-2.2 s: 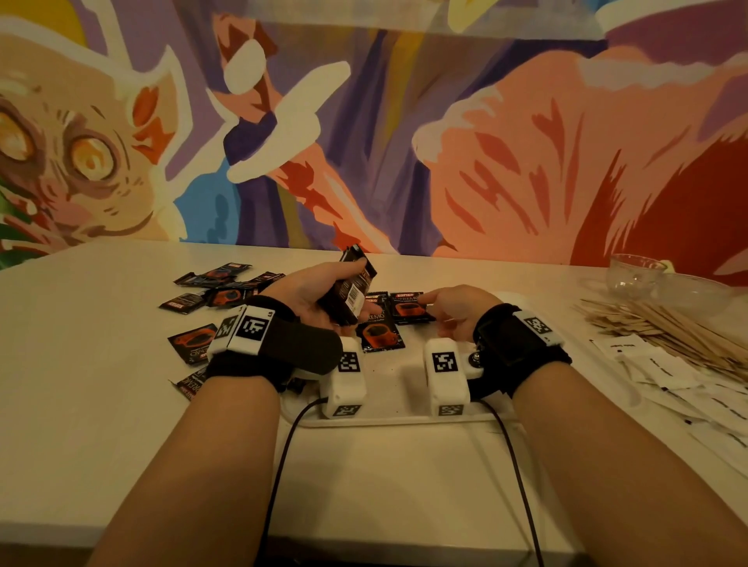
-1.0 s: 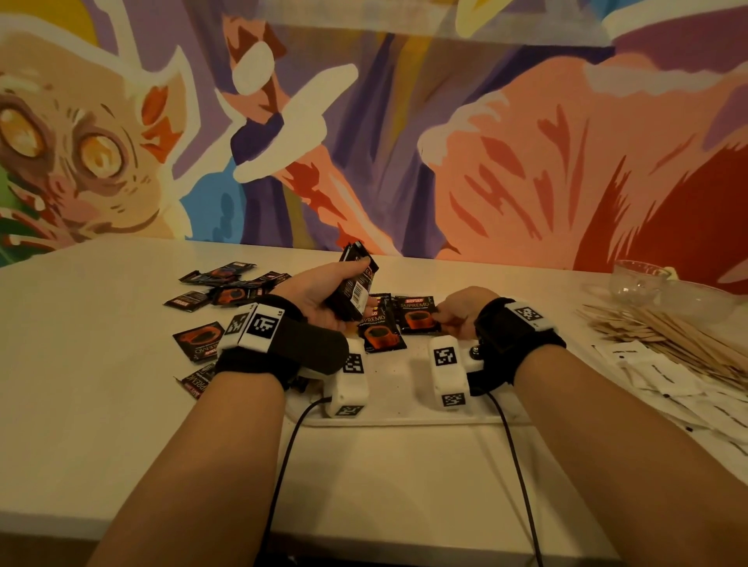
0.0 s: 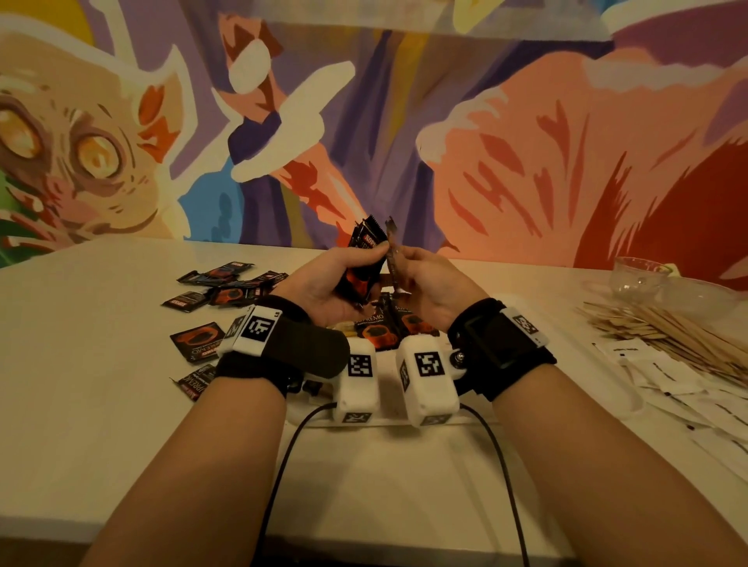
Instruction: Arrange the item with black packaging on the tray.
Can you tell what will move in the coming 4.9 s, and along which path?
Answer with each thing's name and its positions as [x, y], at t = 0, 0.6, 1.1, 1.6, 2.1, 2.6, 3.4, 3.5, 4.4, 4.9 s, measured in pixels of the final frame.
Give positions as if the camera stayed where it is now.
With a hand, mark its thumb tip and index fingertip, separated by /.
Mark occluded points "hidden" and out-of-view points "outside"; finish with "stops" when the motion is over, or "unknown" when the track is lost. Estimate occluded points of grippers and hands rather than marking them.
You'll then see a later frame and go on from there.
stack of black coffee sachets: [363, 260] [347, 258] [360, 263] [347, 254] [345, 267] [354, 259] [347, 244] [349, 244] [379, 278] [374, 278]
black coffee sachet: [394, 253] [426, 298] [423, 330] [423, 330] [423, 330] [423, 330] [423, 330] [423, 330] hidden hidden
black coffee sachet: hidden hidden hidden [392, 268] [378, 326] [382, 337] stops
black coffee sachet: hidden hidden hidden hidden hidden [375, 266] [393, 276] [394, 281] [429, 336] [429, 336]
left hand: [390, 255]/[395, 260] [371, 249]/[369, 256] [379, 276]/[377, 271] [370, 222]/[376, 246] [352, 261]/[359, 266] [378, 267]/[373, 266] [377, 272]/[375, 261] [381, 275]/[379, 264] [390, 285]/[395, 276] [390, 272]/[388, 263]
right hand: [387, 255]/[380, 250] [440, 291]/[433, 287] [437, 300]/[436, 302] [403, 272]/[398, 266] [393, 320]/[391, 312] [400, 257]/[401, 261] [419, 258]/[409, 246] [405, 267]/[398, 262] [435, 301]/[439, 302] [397, 277]/[400, 265]

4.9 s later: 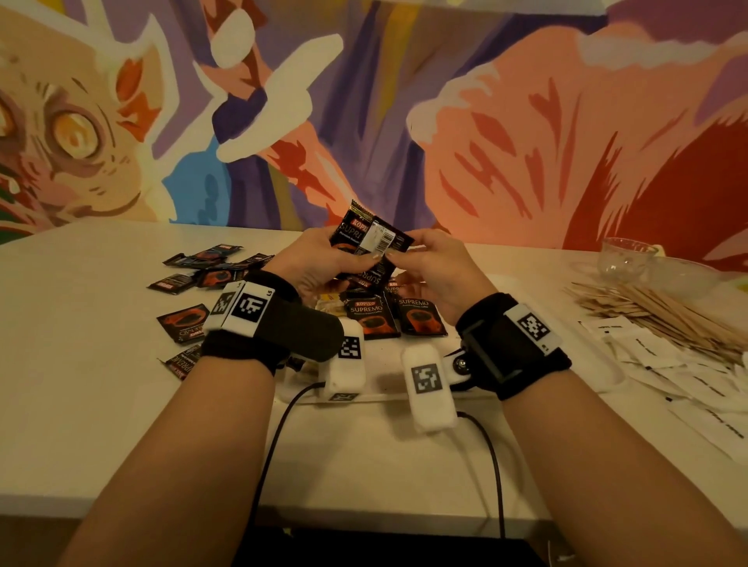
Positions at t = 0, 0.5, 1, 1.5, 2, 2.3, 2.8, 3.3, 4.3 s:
stack of black coffee sachets: [362, 257] [329, 221] hidden hidden hidden hidden hidden hidden hidden
black coffee sachet: [372, 236] [378, 267] [378, 321] [378, 329] stops
black coffee sachet: hidden hidden [323, 236] [375, 261] [407, 254] [392, 264] [419, 322] [415, 326] hidden
left hand: [379, 251]/[376, 241] [362, 247]/[352, 237] [312, 197]/[347, 232] [367, 261]/[384, 253] [398, 264]/[405, 253] [392, 270]/[396, 257] [382, 266]/[386, 273] [387, 266]/[395, 285] [216, 351]/[223, 306]
right hand: [386, 256]/[389, 244] [403, 249]/[392, 236] [393, 311]/[387, 294] [405, 238]/[394, 255] [411, 254]/[404, 237] [414, 235]/[399, 248] [436, 313]/[433, 311] [432, 315]/[431, 313] [246, 259]/[250, 256]

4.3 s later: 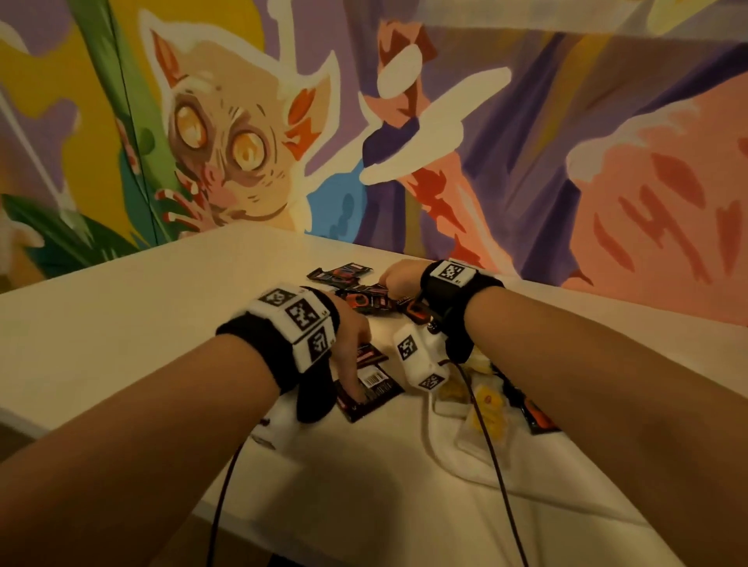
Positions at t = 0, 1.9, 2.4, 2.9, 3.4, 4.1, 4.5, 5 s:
bunch of black coffee sachets: [376, 302] [394, 263] [547, 281] [547, 305] [552, 298] [528, 268] [540, 273] [534, 273]
left hand: [366, 387]/[366, 335] [352, 238]/[356, 251] [527, 225]/[560, 247] [540, 260]/[561, 261] [519, 278]/[535, 278] [508, 261]/[491, 237] [513, 289]/[516, 253] [492, 253]/[505, 256]
right hand: [390, 289]/[390, 285] [394, 273]/[383, 262] [535, 282]/[514, 246] [548, 286]/[530, 237] [537, 277]/[552, 264] [538, 268]/[543, 270] [563, 258]/[557, 246] [541, 260]/[533, 262]

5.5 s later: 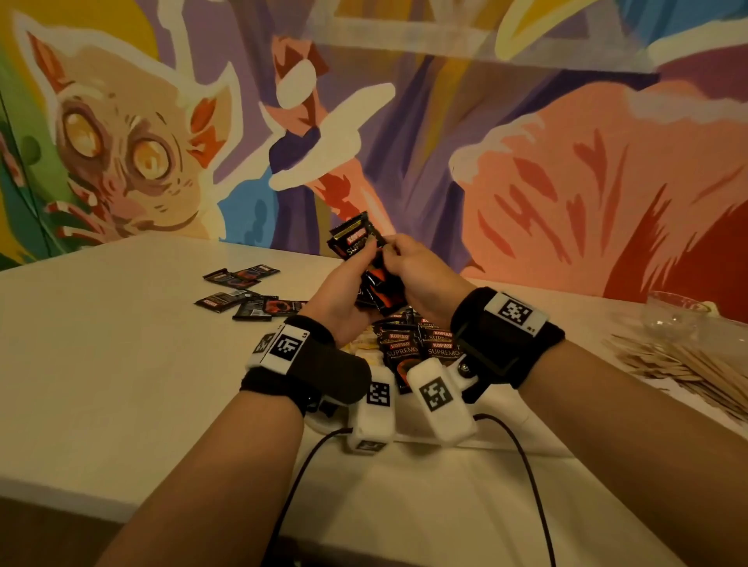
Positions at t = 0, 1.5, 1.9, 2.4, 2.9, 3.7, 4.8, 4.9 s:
bunch of black coffee sachets: [367, 262] [383, 286] [381, 278] [388, 267] [390, 284] [416, 309] [376, 315] [377, 307]
black coffee sachet: hidden hidden [405, 283] [414, 376] [412, 379] [412, 379] hidden hidden
black coffee sachet: hidden hidden hidden hidden [445, 316] [502, 394] [508, 419] [508, 419]
left hand: [376, 244]/[398, 244] [380, 240]/[412, 249] [405, 267]/[410, 266] [396, 248]/[408, 261] [429, 297]/[429, 288] [435, 320]/[433, 329] [424, 268]/[407, 311] [406, 269]/[401, 295]
right hand: [375, 248]/[360, 243] [376, 325]/[365, 246] [414, 272]/[412, 270] [434, 359]/[430, 355] [431, 293]/[432, 303] [488, 360]/[494, 360] [448, 373]/[447, 368] [436, 375]/[430, 362]

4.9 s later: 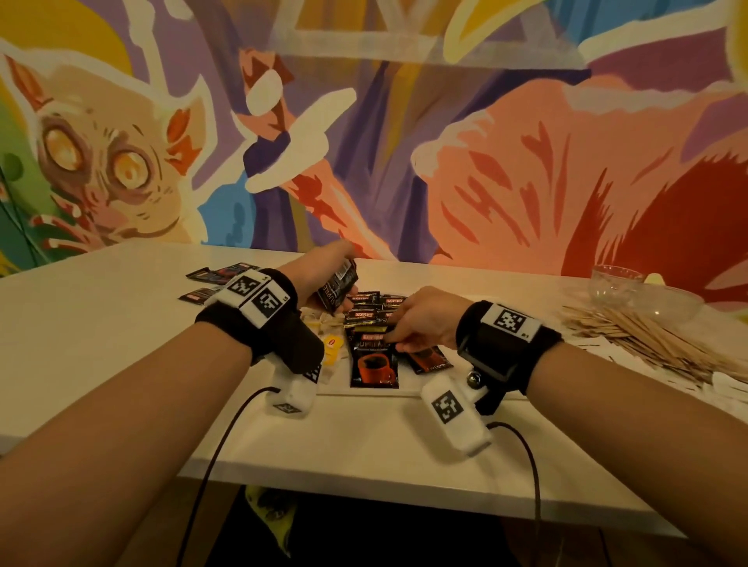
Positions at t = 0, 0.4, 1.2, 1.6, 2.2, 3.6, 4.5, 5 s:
bunch of black coffee sachets: [337, 285] [371, 271] [367, 273] [379, 280] hidden hidden hidden hidden
black coffee sachet: hidden [382, 284] [419, 327] [419, 360] [419, 360] [404, 341] [405, 349] [405, 349]
black coffee sachet: hidden hidden hidden hidden [387, 302] [373, 363] stops
small bunch of black coffee sachets: hidden hidden hidden hidden hidden hidden [208, 275] [217, 298]
left hand: [359, 251]/[357, 274] [389, 274]/[384, 265] [398, 256]/[388, 268] [384, 263]/[400, 271] [389, 281]/[384, 309] [362, 327]/[355, 325] [232, 300]/[220, 304] [237, 317]/[213, 314]
right hand: [390, 340]/[385, 330] [399, 270]/[402, 261] [435, 319]/[428, 310] [430, 296]/[427, 303] [406, 304]/[404, 299] [404, 335]/[408, 337] [253, 334]/[251, 311] [227, 298]/[257, 295]

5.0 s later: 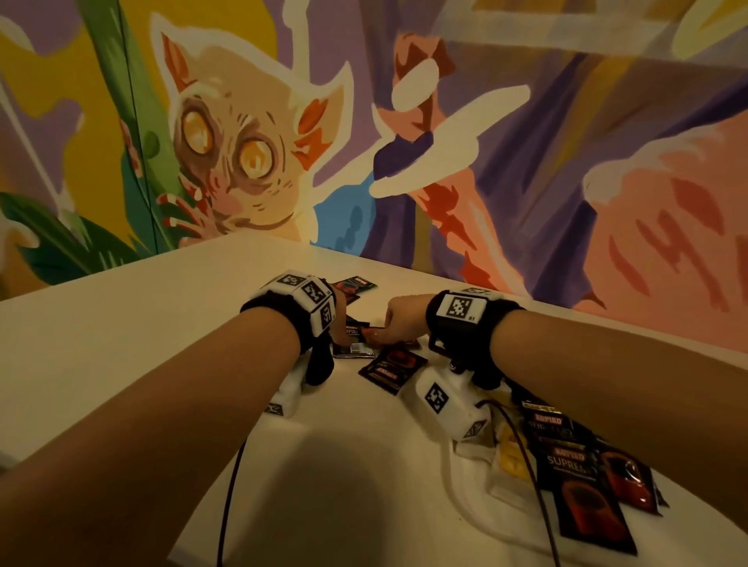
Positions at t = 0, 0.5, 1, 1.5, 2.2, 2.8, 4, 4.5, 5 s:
small bunch of black coffee sachets: [360, 340] [367, 338] [399, 374] [402, 343] [528, 326] [628, 353] [712, 370] [623, 368] [644, 386]
black coffee sachet: hidden hidden hidden hidden hidden hidden [696, 469] [680, 484] [669, 517]
left hand: [348, 341]/[320, 331] [354, 339]/[344, 323] [347, 291]/[354, 272] [364, 238]/[366, 269] [550, 300]/[567, 310] [673, 318]/[687, 326] [739, 432]/[727, 400] [635, 364]/[640, 354] [679, 412]/[658, 379]
right hand: [364, 336]/[391, 332] [372, 346]/[393, 339] [382, 380]/[398, 366] [383, 339]/[386, 328] [526, 327]/[532, 246] [610, 401]/[612, 271] [703, 478]/[735, 474] [697, 491]/[711, 488] [726, 397]/[707, 404]

